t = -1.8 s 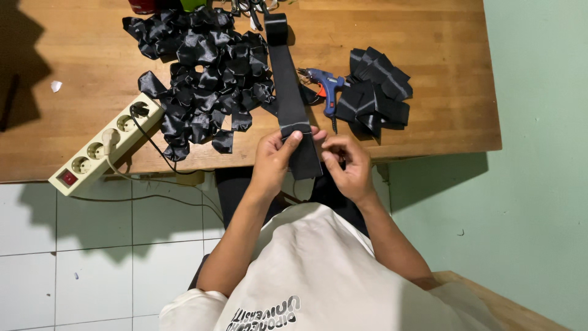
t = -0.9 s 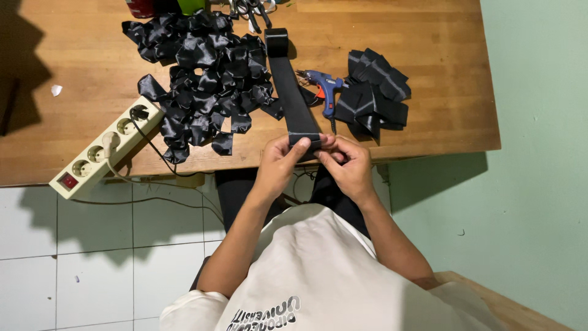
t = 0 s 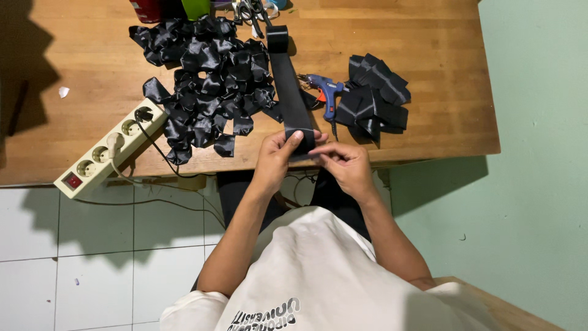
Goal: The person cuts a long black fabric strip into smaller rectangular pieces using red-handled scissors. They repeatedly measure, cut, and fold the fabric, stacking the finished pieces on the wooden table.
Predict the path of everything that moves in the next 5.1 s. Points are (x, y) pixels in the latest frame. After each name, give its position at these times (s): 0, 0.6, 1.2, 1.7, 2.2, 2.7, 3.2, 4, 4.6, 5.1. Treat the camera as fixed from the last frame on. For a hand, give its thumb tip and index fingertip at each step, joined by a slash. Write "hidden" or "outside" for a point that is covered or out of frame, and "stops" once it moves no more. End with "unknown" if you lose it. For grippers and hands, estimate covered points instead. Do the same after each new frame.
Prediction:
right hand: (313, 162)/(311, 158) (319, 154)/(316, 151) (321, 161)/(319, 157) (321, 158)/(315, 145) (318, 161)/(315, 156) (319, 154)/(321, 153) (314, 162)/(310, 153) (324, 149)/(326, 147) (318, 155)/(311, 144) (321, 151)/(321, 147)

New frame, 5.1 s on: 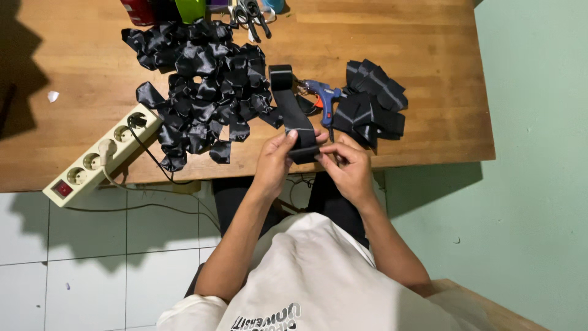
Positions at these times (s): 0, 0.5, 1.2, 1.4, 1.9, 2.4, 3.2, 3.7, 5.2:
long black ribbon with roll: (291, 112) (286, 107) (289, 101) (290, 103) (291, 102) (285, 101) (282, 106) (282, 109) (279, 110)
red-handled scissors: hidden hidden hidden hidden hidden hidden (308, 145) (315, 167) (323, 167)
left hand: (301, 134)/(316, 132) (303, 137)/(309, 139) (309, 141)/(317, 143) (305, 141)/(312, 142) (292, 136)/(313, 141) (293, 148)/(298, 160) (284, 161)/(291, 165) (283, 163)/(290, 164) (286, 170)/(293, 172)
right hand: (319, 160)/(320, 156) (312, 166)/(304, 156) (314, 167)/(317, 170) (316, 172)/(307, 161) (318, 160)/(321, 162) (306, 170)/(315, 182) (317, 167)/(317, 159) (328, 171)/(328, 168) (339, 179)/(323, 166)

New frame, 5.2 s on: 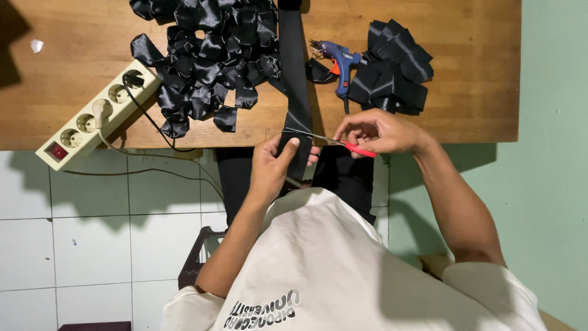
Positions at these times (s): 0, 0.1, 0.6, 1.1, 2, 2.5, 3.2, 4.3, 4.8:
long black ribbon with roll: (295, 75) (293, 76) (294, 79) (293, 79) (299, 59) stops
folded black ribbon bundle: hidden hidden hidden hidden (312, 161) (301, 145) (274, 90) (305, 116) (301, 123)
red-handled scissors: (338, 143) (337, 143) (336, 142) (333, 143) (328, 137) (313, 122) (322, 151) (341, 137) (340, 155)
left hand: (299, 145)/(306, 146) (299, 145)/(307, 148) (298, 145)/(307, 150) (303, 148)/(311, 153) (319, 157)/(326, 164) (313, 147)/(312, 149) (262, 105)/(277, 102) (287, 125)/(296, 121) (281, 126)/(288, 127)
right hand: (355, 157)/(338, 141) (354, 157)/(337, 143) (353, 156)/(339, 143) (347, 157)/(332, 142) (335, 157)/(320, 132) (318, 141)/(312, 112) (327, 180)/(317, 147) (366, 173)/(318, 149) (353, 184)/(328, 165)

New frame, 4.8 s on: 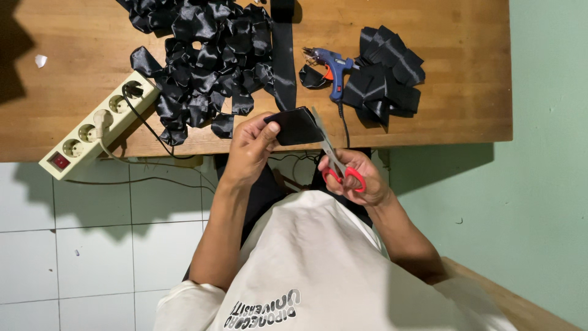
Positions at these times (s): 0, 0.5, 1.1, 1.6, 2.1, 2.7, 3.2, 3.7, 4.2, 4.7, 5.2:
folded black ribbon bundle: (295, 127) (305, 137) (297, 132) (288, 122) (301, 124) (305, 115) (315, 136) (314, 127) (298, 116) (284, 97) (276, 91)
red-handled scissors: (332, 155) (338, 154) (344, 143) (317, 115) (316, 102) (316, 102) (316, 102) (316, 102) (316, 102) (317, 119) (328, 115)
left hand: (276, 130)/(282, 131) (286, 135)/(292, 140) (279, 132)/(288, 133) (269, 127)/(279, 126) (284, 131)/(293, 128) (307, 137)/(310, 156) (309, 150)/(311, 174) (300, 143)/(301, 138) (286, 128)/(287, 128) (279, 117)/(284, 113) (274, 118)/(278, 115)
right hand: (348, 185)/(323, 167) (358, 185)/(328, 164) (345, 174)/(329, 154) (315, 142)/(324, 136) (321, 136)/(319, 129) (312, 141)/(308, 138) (338, 128)/(326, 125) (335, 126)/(330, 145) (318, 132)/(321, 121) (316, 144)/(323, 130) (327, 138)/(331, 120)

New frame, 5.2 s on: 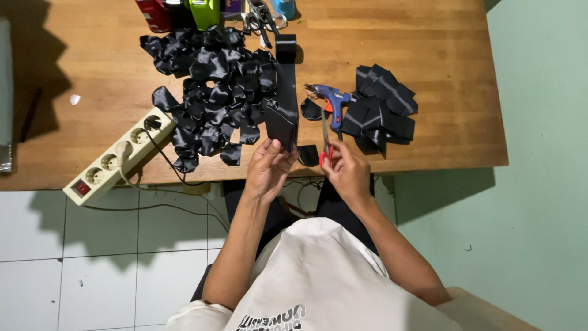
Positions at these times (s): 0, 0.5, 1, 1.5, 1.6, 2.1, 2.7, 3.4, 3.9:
folded black ribbon bundle: (280, 124) (280, 121) (286, 122) (289, 125) (299, 132) (305, 138) (308, 149) (317, 159) (321, 163)
red-handled scissors: (326, 144) (317, 175) (317, 175) (317, 173) (319, 168) (338, 154) (341, 174) (345, 180) (350, 175)
left hand: (278, 147)/(282, 145) (278, 142)/(283, 137) (283, 141)/(287, 136) (286, 142)/(289, 140) (297, 145)/(300, 143) (298, 147)/(302, 146) (294, 156)/(298, 156) (302, 161)/(306, 165) (306, 165)/(309, 169)
right hand: (328, 165)/(331, 148) (325, 212)/(316, 183) (326, 207)/(317, 180) (326, 205)/(315, 178) (328, 198)/(314, 173) (363, 183)/(322, 170) (357, 202)/(333, 191) (353, 208)/(334, 198) (363, 201)/(335, 192)

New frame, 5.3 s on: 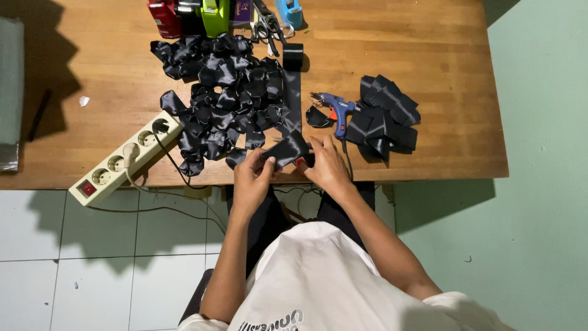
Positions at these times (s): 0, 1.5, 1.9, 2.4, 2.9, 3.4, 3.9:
folded black ribbon bundle: (286, 151) (337, 170) (354, 153) (368, 123) stops
red-handled scissors: (301, 160) (302, 147) (302, 147) (302, 147) (304, 153) (328, 162) (328, 161)
blue plastic card: hidden (312, 167) (309, 160) (267, 148) (259, 156) (266, 153) (264, 152)
left hand: (273, 164)/(276, 165) (312, 174)/(313, 155) (304, 163)/(303, 156) (260, 151)/(256, 145) (247, 158)/(251, 152) (257, 153)/(252, 135) (298, 181)/(303, 164)
right hand: (299, 168)/(309, 144) (320, 174)/(315, 164) (341, 157)/(342, 148) (363, 133)/(370, 120) (309, 181)/(312, 153) (328, 189)/(333, 169) (334, 186)/(336, 167)

